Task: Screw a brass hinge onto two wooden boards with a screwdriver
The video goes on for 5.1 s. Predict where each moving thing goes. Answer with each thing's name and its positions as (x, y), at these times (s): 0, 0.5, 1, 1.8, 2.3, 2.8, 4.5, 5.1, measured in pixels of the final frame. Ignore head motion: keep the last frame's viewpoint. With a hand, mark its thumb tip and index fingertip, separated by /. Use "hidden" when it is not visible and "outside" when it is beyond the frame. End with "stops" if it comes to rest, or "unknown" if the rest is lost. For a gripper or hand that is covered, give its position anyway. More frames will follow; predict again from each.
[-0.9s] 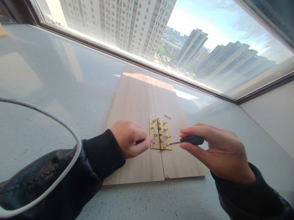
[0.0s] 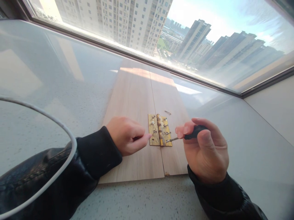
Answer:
black-handled screwdriver: (189, 134) (188, 133) (186, 133) (189, 138) (185, 139) (188, 139) hidden (188, 140)
right hand: (204, 131)/(197, 120) (204, 130)/(194, 122) (196, 132)/(201, 126) (192, 136)/(197, 127) (198, 141)/(190, 130) (185, 139)/(202, 133) unknown

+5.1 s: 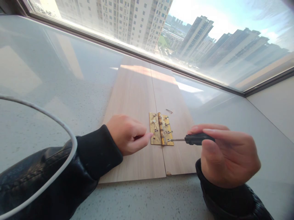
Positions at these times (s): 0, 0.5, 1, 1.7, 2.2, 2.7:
right hand: (204, 139)/(213, 132) (216, 135)/(201, 123) (199, 135)/(211, 127) (205, 138)/(199, 127) (192, 144)/(202, 132) (196, 148)/(205, 137)

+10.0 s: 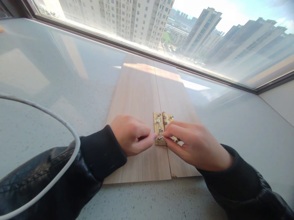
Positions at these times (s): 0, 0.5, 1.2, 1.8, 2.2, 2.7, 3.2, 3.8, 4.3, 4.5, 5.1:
right hand: (167, 137)/(168, 142) (165, 139)/(166, 145) (166, 140)/(166, 144) (166, 138)/(166, 142) (164, 138)/(167, 142) (165, 139)/(160, 134) (164, 138)/(163, 140) (164, 139)/(162, 139) (167, 139)/(162, 139) (165, 139)/(164, 139) (162, 139)/(162, 142)

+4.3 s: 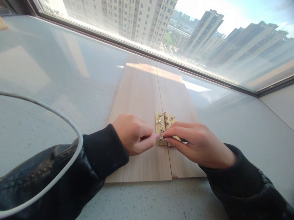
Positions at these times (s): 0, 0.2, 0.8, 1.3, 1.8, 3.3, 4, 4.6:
black-handled screwdriver: (183, 140) (182, 140) (179, 142) (184, 138) (177, 142) (202, 140) (175, 136) (179, 132)
right hand: (169, 139)/(164, 139) (167, 139)/(165, 140) (164, 139)/(163, 142) (167, 141)/(169, 140) (163, 140)/(168, 145) (250, 118)/(218, 130) (241, 105)/(212, 135) (189, 132)/(189, 133)

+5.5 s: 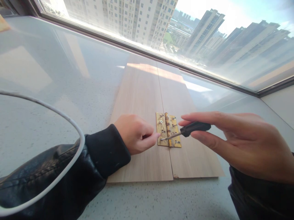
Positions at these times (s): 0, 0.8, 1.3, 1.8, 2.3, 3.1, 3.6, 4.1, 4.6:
black-handled screwdriver: (189, 130) (193, 131) (195, 139) (192, 138) (192, 140) (189, 138) (189, 136) (188, 137) (188, 134)
right hand: (194, 136)/(185, 120) (187, 136)/(190, 131) (188, 141)/(202, 145) (187, 138)/(186, 134) (183, 140)/(185, 141) (187, 145)/(181, 139) (186, 142)/(181, 133) (184, 142)/(179, 136) (181, 139)/(177, 129)

